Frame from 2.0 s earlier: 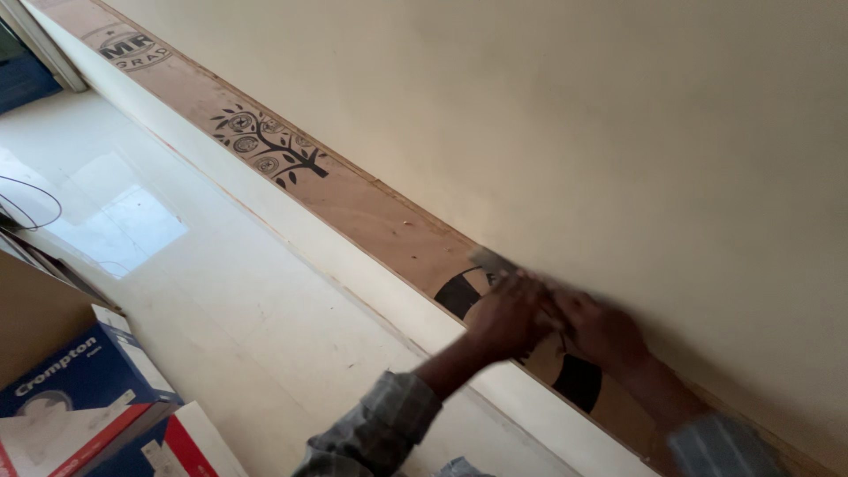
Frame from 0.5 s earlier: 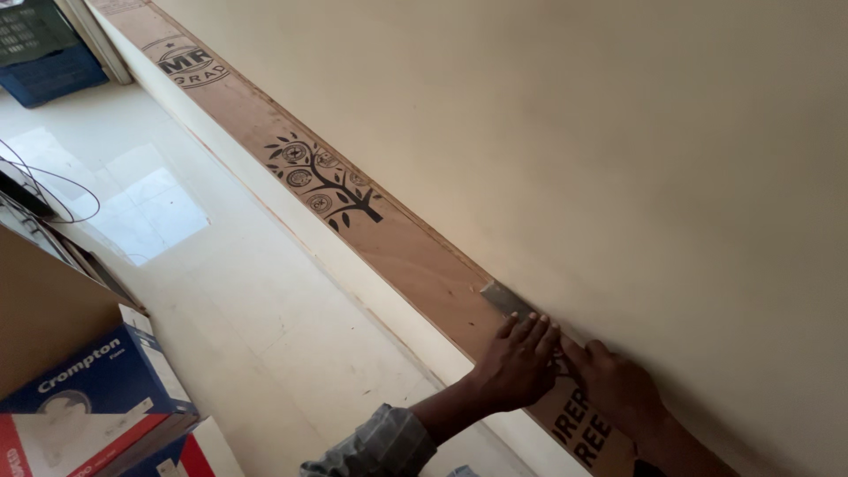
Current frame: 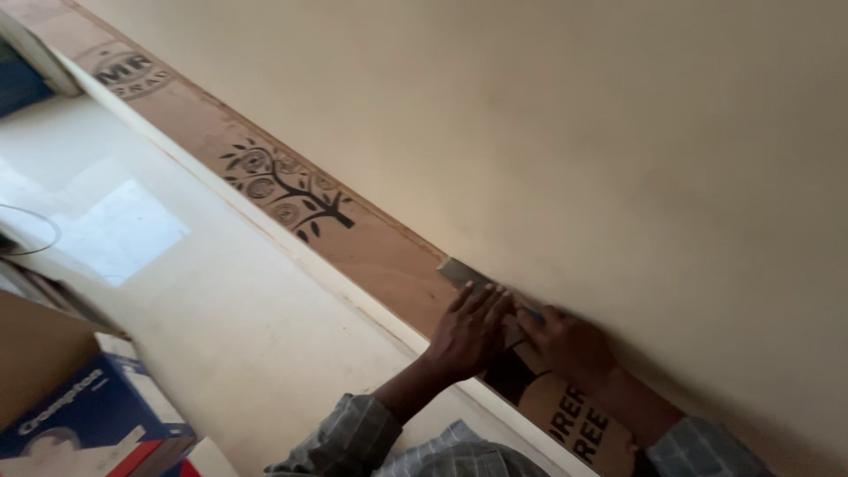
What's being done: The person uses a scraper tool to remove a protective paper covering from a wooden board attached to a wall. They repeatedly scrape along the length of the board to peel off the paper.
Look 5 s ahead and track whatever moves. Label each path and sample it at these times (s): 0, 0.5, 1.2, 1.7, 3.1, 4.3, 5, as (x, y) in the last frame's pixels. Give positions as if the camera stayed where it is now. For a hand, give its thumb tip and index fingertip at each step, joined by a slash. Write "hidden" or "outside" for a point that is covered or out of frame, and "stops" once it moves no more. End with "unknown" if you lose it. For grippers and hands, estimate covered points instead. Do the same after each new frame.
metal chisel scraper with red and blue handle: (493, 289) (454, 261) (424, 240) (423, 241) (402, 224) (386, 206) (387, 209)
left hand: (500, 323)/(504, 294) (467, 293)/(467, 263) (433, 268)/(431, 238) (431, 270)/(430, 241) (412, 251)/(409, 222) (397, 238)/(396, 210) (398, 242)/(396, 212)
right hand: (532, 327)/(517, 303) (481, 295)/(474, 274) (450, 273)/(439, 254) (443, 273)/(439, 257) (425, 253)/(420, 240) (407, 239)/(405, 231) (407, 247)/(406, 227)

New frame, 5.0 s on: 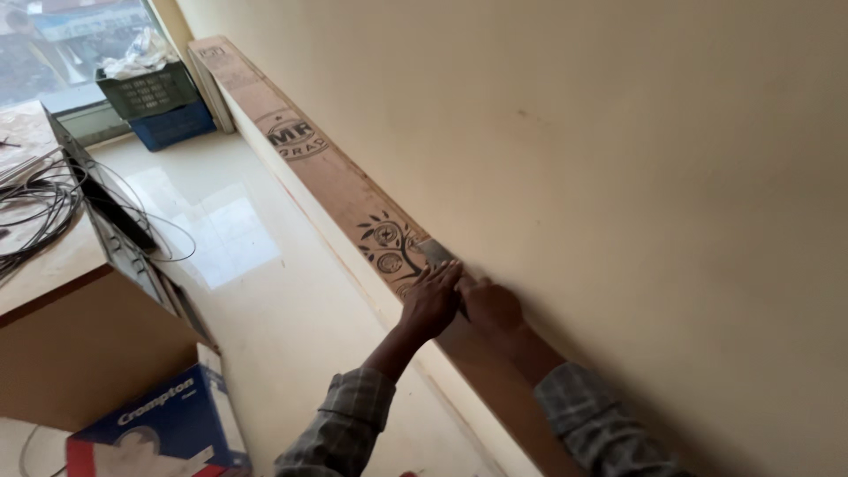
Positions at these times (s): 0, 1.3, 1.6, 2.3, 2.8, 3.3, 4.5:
metal chisel scraper with red and blue handle: (449, 262) (448, 267) (429, 247) (413, 229) (445, 261) (432, 243) (419, 229)
left hand: (456, 295)/(458, 266) (455, 302)/(453, 268) (436, 279)/(440, 251) (416, 257)/(417, 229) (447, 290)/(450, 262) (437, 276)/(442, 247) (423, 252)/(425, 227)
right hand: (464, 300)/(465, 281) (461, 295)/(457, 283) (453, 278)/(448, 267) (426, 258)/(423, 245) (466, 303)/(459, 281) (456, 280)/(450, 262) (438, 260)/(434, 245)

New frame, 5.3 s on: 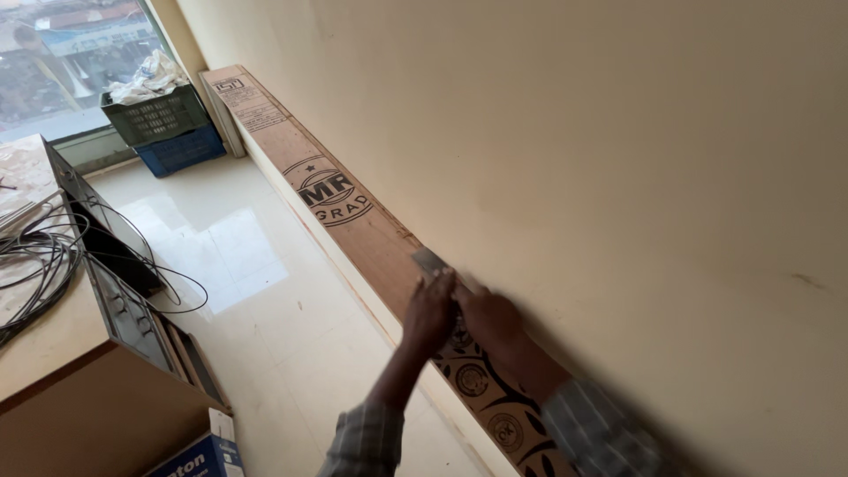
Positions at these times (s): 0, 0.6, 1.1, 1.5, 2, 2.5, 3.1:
metal chisel scraper with red and blue handle: (444, 270) (413, 243) (509, 324) outside outside outside outside
left hand: (451, 300)/(449, 272) (414, 263)/(418, 240) (513, 360)/(520, 323) outside outside outside outside
right hand: (465, 307)/(459, 288) (429, 267)/(429, 257) (533, 365)/(533, 346) outside outside outside outside

